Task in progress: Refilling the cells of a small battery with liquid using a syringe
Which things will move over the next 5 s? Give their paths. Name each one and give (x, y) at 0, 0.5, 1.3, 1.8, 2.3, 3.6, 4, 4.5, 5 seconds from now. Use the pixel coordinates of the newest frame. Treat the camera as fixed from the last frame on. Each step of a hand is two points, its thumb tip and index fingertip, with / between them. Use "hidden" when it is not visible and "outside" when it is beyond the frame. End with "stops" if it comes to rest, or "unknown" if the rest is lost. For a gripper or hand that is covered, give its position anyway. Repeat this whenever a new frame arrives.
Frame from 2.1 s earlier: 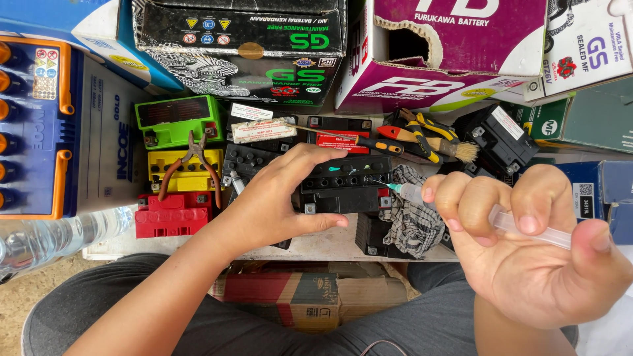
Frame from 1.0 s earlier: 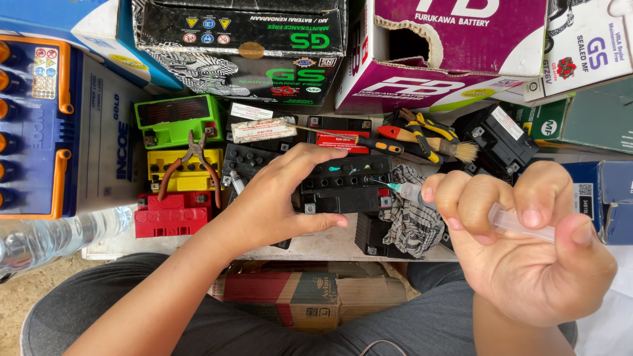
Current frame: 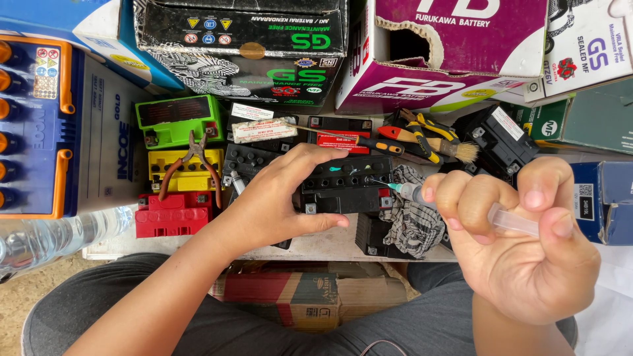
clear plastic syringe with green needle hub: (473, 210) (472, 209) (468, 206) (468, 196) (466, 196) (473, 174) (485, 157) (477, 154) (469, 153)
left hand: (344, 226)/(345, 155) (344, 226)/(345, 155) (345, 226)/(346, 155) (345, 226)/(346, 155) (344, 225)/(345, 156) (344, 226)/(345, 157) (344, 226)/(344, 149) (332, 225)/(327, 156) (333, 226)/(329, 157)
right hand: (555, 216)/(525, 217) (555, 214)/(528, 213) (541, 205)/(525, 202) (549, 207)/(528, 195) (542, 207)/(533, 198) (527, 175)/(527, 151) (555, 144)/(547, 119) (543, 144)/(527, 85) (521, 144)/(500, 118)

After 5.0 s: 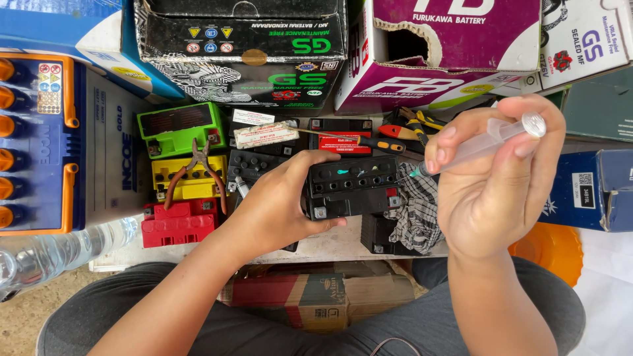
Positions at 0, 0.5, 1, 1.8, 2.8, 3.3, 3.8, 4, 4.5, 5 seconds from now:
clear plastic syringe with green needle hub: (475, 148) (479, 139) (473, 143) (473, 147) (482, 147) (492, 147) (499, 147) (498, 146) (494, 145) (481, 144)
right hand: (526, 138)/(503, 112) (531, 127)/(494, 118) (522, 135)/(483, 128) (531, 137)/(486, 137) (554, 138)/(482, 146) (572, 138)/(490, 150) (584, 138)/(496, 151) (586, 138)/(494, 151) (558, 134)/(497, 117) (521, 128)/(497, 91)

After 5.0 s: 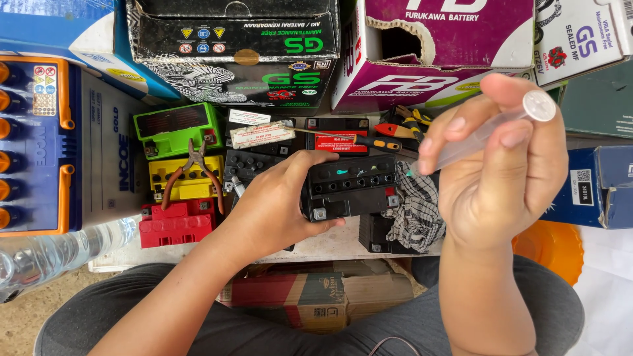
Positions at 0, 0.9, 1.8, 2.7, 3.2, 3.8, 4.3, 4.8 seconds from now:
clear plastic syringe with green needle hub: (473, 141) (490, 143) (485, 147) (498, 151) (505, 149) (505, 151) (503, 155) (501, 163)
right hand: (512, 125)/(488, 89) (578, 133)/(521, 83) (556, 129)/(509, 99) (585, 150)/(523, 118) (605, 149)/(543, 119) (602, 150)/(537, 130) (589, 153)/(527, 138) (588, 166)/(525, 163)

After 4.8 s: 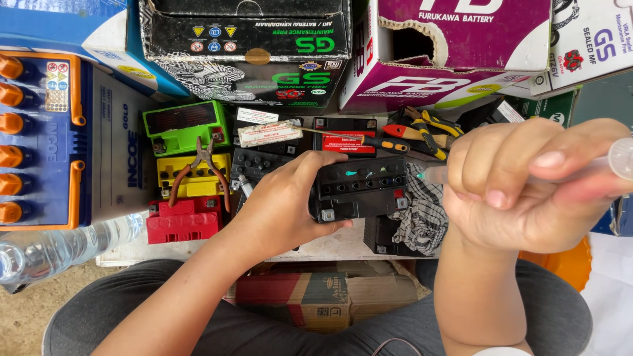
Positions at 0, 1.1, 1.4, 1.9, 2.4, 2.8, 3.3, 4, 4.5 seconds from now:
clear plastic syringe with green needle hub: (519, 169) (535, 148) (547, 165) (536, 186) (521, 197) (523, 197) (523, 197) (518, 194) (514, 194)
right hand: (612, 175)/(544, 170) outside/(583, 126) outside/(580, 180) outside/(570, 207) outside/(545, 221) outside/(549, 217) outside/(550, 216) outside/(550, 215) (632, 194)/(549, 211)

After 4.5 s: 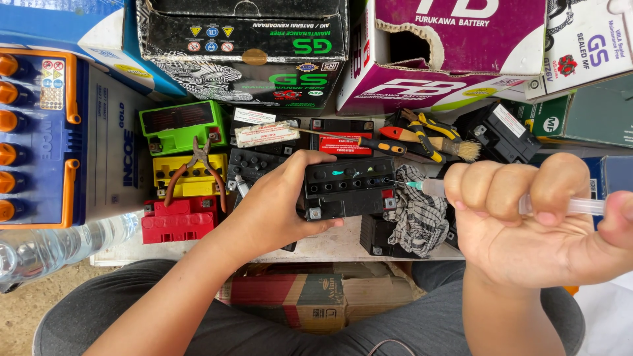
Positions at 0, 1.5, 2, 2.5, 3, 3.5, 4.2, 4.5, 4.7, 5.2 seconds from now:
clear plastic syringe with green needle hub: (506, 197) (493, 194) (490, 190) (482, 187) (540, 175) (506, 175) (481, 166) (480, 164) (481, 167) (502, 169)
right hand: (621, 198)/(541, 215) (587, 192)/(542, 206) (571, 187)/(543, 190) (560, 184)/(538, 172) outside/(626, 135) (578, 174)/(567, 142) (533, 160)/(504, 133) (538, 160)/(498, 149) (542, 162)/(497, 153) (590, 173)/(522, 159)

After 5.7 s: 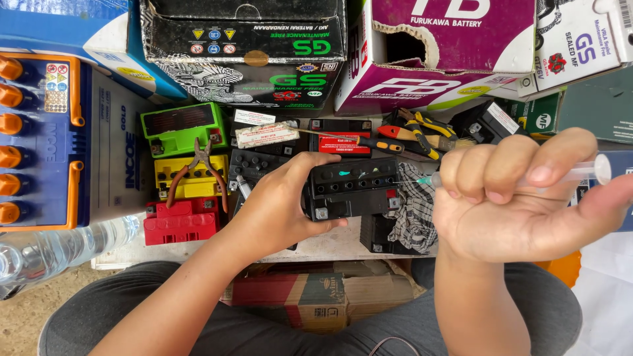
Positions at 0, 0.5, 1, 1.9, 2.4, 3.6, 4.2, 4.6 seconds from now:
clear plastic syringe with green needle hub: (509, 175) (489, 174) (486, 186) (620, 289) outside (572, 271) (565, 265) (551, 262)
small black battery with open cells and teal mark: (353, 188) (352, 187) (351, 185) (307, 172) stops
left hand: (342, 226)/(334, 158) (340, 225)/(331, 160) (341, 224)/(329, 160) (464, 336)/(489, 319) outside (549, 271)/(553, 266) (545, 263)/(552, 257) (537, 259)/(539, 250)
right hand: (628, 191)/(533, 181) (590, 174)/(510, 177) (552, 178)/(518, 170) (587, 292)/(583, 290) (614, 317)/outside (560, 274)/(573, 269) (548, 267)/(557, 258) (527, 263)/(537, 257)

